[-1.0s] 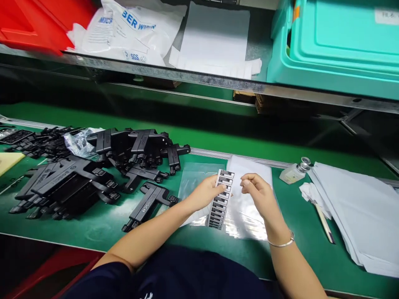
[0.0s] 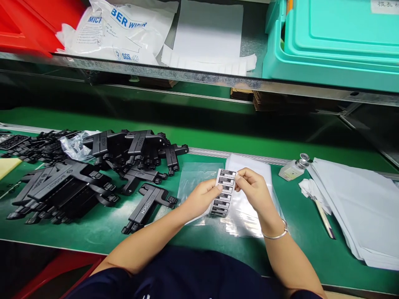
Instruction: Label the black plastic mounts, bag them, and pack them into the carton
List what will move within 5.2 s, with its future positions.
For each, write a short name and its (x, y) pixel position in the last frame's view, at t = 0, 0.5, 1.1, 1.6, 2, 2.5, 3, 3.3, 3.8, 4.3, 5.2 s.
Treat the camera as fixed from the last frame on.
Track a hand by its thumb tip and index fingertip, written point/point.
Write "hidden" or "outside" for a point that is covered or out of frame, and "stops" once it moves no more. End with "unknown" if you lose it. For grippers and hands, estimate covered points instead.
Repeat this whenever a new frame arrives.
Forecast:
barcode label strip: (223, 193) (185, 185) (184, 180) (201, 200) (206, 190) stops
barcode label strip: (187, 218) (180, 218) (178, 238) (216, 213) (210, 213) (213, 203) (227, 204) (227, 205) (219, 209) (223, 201) (220, 203)
left hand: (226, 186)/(231, 191) (189, 176)/(189, 175) (191, 171)/(190, 169) (219, 189)/(219, 187) (219, 199)/(216, 205) (215, 179)/(217, 183) (232, 204)/(232, 205) (233, 205)/(231, 205) (221, 193)/(221, 195) (225, 206)/(229, 207) (222, 202)/(227, 202)
right hand: (234, 176)/(234, 183) (212, 216)/(205, 206) (213, 222)/(208, 223) (230, 192)/(228, 191) (229, 192)/(227, 193) (221, 220)/(223, 223) (240, 189)/(237, 191) (240, 188)/(239, 193) (231, 194)/(229, 202) (228, 197)/(232, 203) (227, 204)/(228, 212)

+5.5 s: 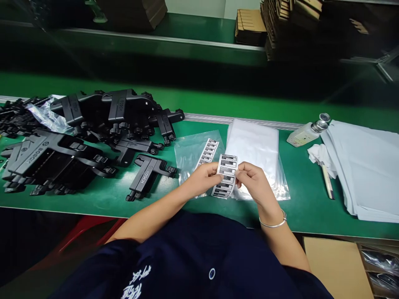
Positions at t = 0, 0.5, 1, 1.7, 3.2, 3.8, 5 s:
barcode label strip: (207, 158) (207, 158) (207, 158) (207, 158) (208, 178) (211, 167) (213, 182)
barcode label strip: (225, 176) (223, 177) (221, 170) (293, 174) (316, 197) stops
left hand: (228, 177)/(232, 176) (225, 175)/(228, 173) (222, 172)/(223, 172) (226, 195)/(228, 189) (210, 175)/(213, 159) (218, 157)/(221, 161) (219, 163)/(219, 167)
right hand: (231, 171)/(235, 177) (229, 175)/(232, 180) (227, 178)/(230, 183) (289, 173)/(287, 167) (218, 154)/(217, 150) (230, 154)/(228, 155) (229, 156)/(228, 160)

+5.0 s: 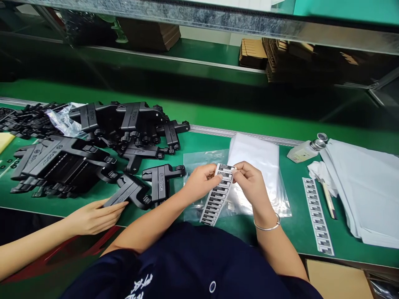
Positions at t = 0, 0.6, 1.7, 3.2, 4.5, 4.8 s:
barcode label strip: (218, 194) (221, 182) (218, 184) (225, 180) (320, 216) (301, 209)
left hand: (222, 176)/(221, 179) (221, 180)/(223, 182) (219, 183)/(219, 184) (216, 195)/(216, 197) (309, 182)/(303, 178) (290, 178)/(291, 176)
right hand: (232, 169)/(231, 173) (230, 174)/(232, 180) (227, 178)/(228, 183) (242, 173)/(239, 169) (316, 219)/(309, 213) (304, 261)/(312, 238)

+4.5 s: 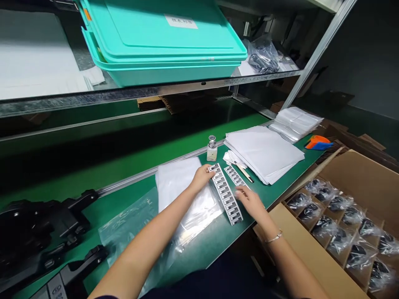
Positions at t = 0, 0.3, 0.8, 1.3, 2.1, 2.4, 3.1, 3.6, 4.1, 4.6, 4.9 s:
barcode label strip: (225, 194) (223, 195) (227, 185) (228, 185) (221, 184) stops
barcode label strip: (237, 179) (237, 179) (247, 193) (251, 194) (229, 181) (227, 182) (226, 182) (232, 172) (240, 173) stops
left hand: (218, 172)/(214, 171) (214, 175)/(213, 173) (213, 169)/(214, 165) (229, 199)/(229, 186) (225, 191)/(224, 185) (225, 198)/(227, 188) (224, 203)/(223, 190) (226, 203)/(225, 190) (224, 203)/(224, 191) (279, 261)/(271, 246) (257, 267)/(244, 263)
right hand: (236, 194)/(235, 192) (257, 229)/(252, 206) (255, 211)/(255, 200) (255, 205)/(258, 207) (234, 190)/(232, 178) (237, 193)/(235, 181) (231, 188)/(227, 180) (231, 184)/(229, 175) (232, 184)/(232, 177) (256, 152)/(247, 139) unknown

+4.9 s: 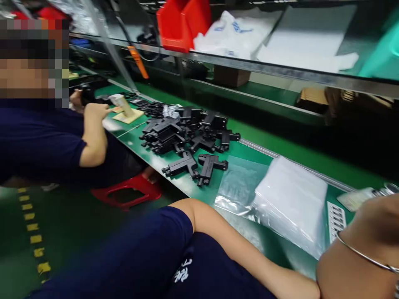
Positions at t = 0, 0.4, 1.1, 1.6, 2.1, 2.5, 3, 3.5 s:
large stack of black plastic mounts: (163, 135) (164, 133) (165, 136) (191, 139) (205, 144) (195, 147) (196, 144) (201, 142)
small stack of black plastic mounts: hidden hidden hidden (154, 126) (154, 126) (157, 132) (150, 134) (172, 139)
left hand: outside (174, 135)/(174, 126) (169, 126)/(169, 134) (188, 142)/(189, 145) unknown

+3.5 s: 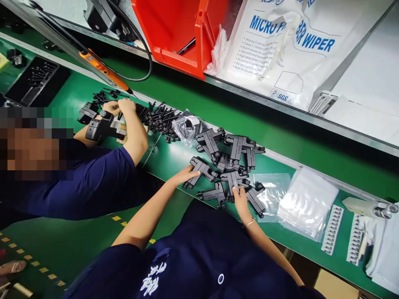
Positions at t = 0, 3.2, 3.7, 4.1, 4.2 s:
left hand: (200, 172)/(199, 168) outside outside outside outside

